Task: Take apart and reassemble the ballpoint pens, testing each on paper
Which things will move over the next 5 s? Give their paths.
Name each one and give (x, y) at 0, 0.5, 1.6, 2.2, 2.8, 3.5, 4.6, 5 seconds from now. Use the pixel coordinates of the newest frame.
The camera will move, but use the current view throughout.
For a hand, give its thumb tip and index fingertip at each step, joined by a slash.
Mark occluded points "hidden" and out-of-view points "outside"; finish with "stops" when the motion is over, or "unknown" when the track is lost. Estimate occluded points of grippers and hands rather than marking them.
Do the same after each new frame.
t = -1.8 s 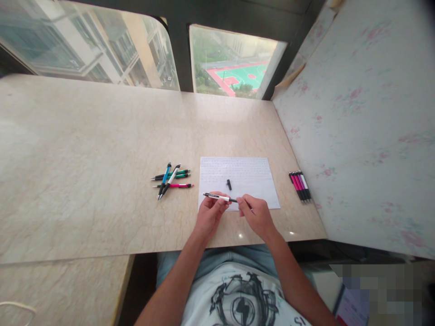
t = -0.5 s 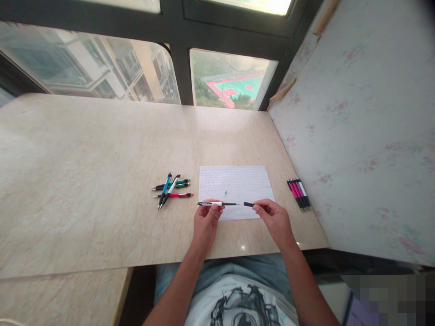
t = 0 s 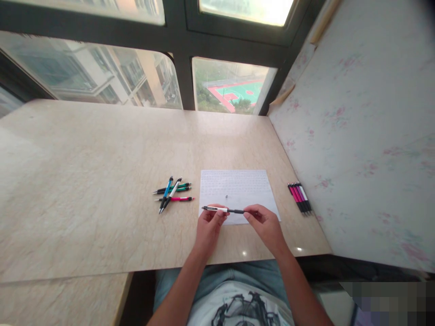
white ballpoint pen: (221, 209) (219, 207) (219, 207) (221, 208) (224, 210) (223, 209) (242, 212) (252, 207)
black pen grip sleeve: (239, 212) (230, 209) hidden hidden hidden hidden hidden hidden
small silver pen tip: (226, 197) (226, 197) (243, 208) (242, 210) (244, 213) hidden hidden hidden
right hand: (245, 214)/(244, 213) (237, 214)/(234, 203) (244, 203)/(242, 204) (244, 212)/(242, 210) (245, 211)/(243, 218) (243, 214)/(242, 214) (239, 225)/(248, 195) (248, 214)/(265, 190)

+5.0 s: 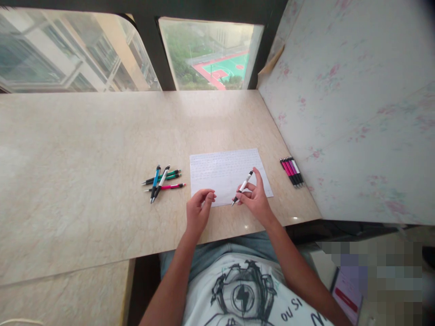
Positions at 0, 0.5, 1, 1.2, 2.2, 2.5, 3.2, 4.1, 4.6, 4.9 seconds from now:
white ballpoint pen: (243, 187) (248, 184) (248, 184) (248, 183) (261, 185) (255, 175) (250, 174) (252, 174) (254, 172) (260, 171)
left hand: (212, 195)/(214, 194) (221, 201)/(224, 201) stops
right hand: (238, 194)/(255, 169) (243, 189)/(260, 169) (243, 189)/(259, 169) (243, 189)/(259, 169) (246, 183)/(251, 182) (243, 169)/(241, 175) (238, 169)/(240, 178) (241, 168)/(244, 178) (244, 168)/(245, 176) (250, 164)/(248, 171)

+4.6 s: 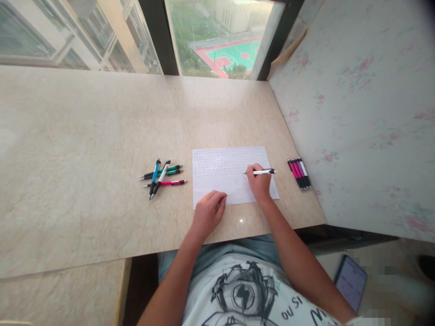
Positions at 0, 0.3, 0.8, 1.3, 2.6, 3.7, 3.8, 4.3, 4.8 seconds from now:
white ballpoint pen: (260, 172) (268, 172) (269, 171) (255, 175) (249, 184) (265, 184) (267, 184) (274, 181) (291, 172)
right hand: (250, 166)/(250, 175) (258, 163)/(254, 171) (258, 163)/(255, 165) (247, 177)/(265, 159) (246, 182)/(257, 166) (266, 182)/(262, 177) (267, 182)/(263, 178) (273, 186)/(271, 178) (292, 177)/(292, 174)

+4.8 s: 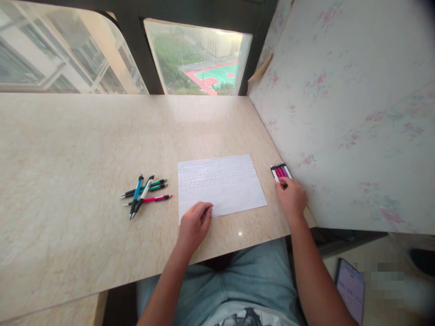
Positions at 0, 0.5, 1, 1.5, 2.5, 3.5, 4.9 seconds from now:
white ballpoint pen: (143, 195) (143, 195) (143, 195) (143, 195) (143, 195) (145, 192) (209, 213)
left hand: (211, 211)/(213, 211) (211, 211)/(213, 211) (211, 210)/(213, 210) (211, 210)/(213, 210) (189, 208)/(193, 206) (148, 195)/(142, 197) (210, 215)/(206, 206)
right hand: (279, 183)/(279, 180) (280, 184)/(279, 181) (281, 183)/(280, 180) (282, 183)/(280, 183) (239, 207)/(237, 208) (245, 204)/(243, 204) (238, 218)/(231, 223)

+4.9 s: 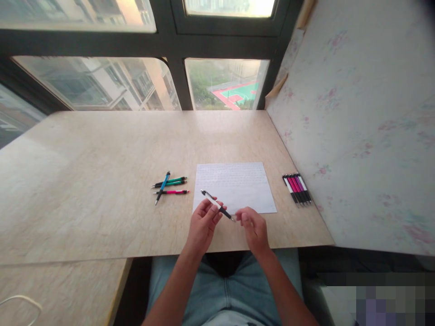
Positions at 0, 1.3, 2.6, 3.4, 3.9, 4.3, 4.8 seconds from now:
left hand: (218, 206)/(216, 200) (227, 214)/(227, 213) (227, 215)/(227, 212) (228, 216)/(227, 216) (227, 213)/(226, 212) stops
right hand: (243, 214)/(237, 219) (240, 213)/(239, 226) (240, 207)/(242, 225) (240, 220)/(242, 234) (238, 218)/(236, 216) (241, 212)/(239, 218) (239, 213)/(237, 215)

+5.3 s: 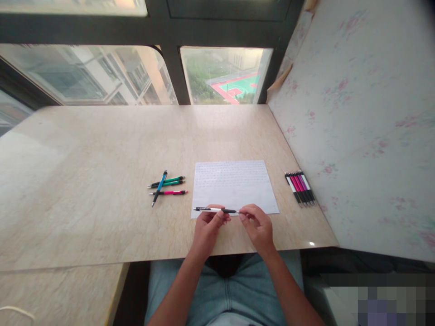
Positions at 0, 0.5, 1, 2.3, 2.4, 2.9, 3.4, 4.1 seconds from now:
white ballpoint pen: (215, 210) (211, 209) (207, 210) (209, 209) (208, 209) (210, 210) (211, 211) (206, 209)
small silver pen tip: (239, 213) (241, 209) (232, 189) (225, 193) stops
black pen grip sleeve: hidden hidden hidden hidden hidden (223, 210) (226, 212) (235, 194)
left hand: (223, 212)/(223, 209) (217, 211)/(217, 208) (214, 212)/(216, 209) (214, 211)/(215, 207) (214, 211)/(215, 207) (216, 212)/(217, 209) (218, 213)/(219, 210) (211, 210)/(213, 208)
right hand: (243, 215)/(240, 215) (243, 211)/(241, 211) (237, 195)/(231, 190) (226, 194)/(223, 192) (227, 194)/(224, 192) (231, 206)/(231, 216) (231, 212)/(229, 212) (239, 198)/(236, 196)

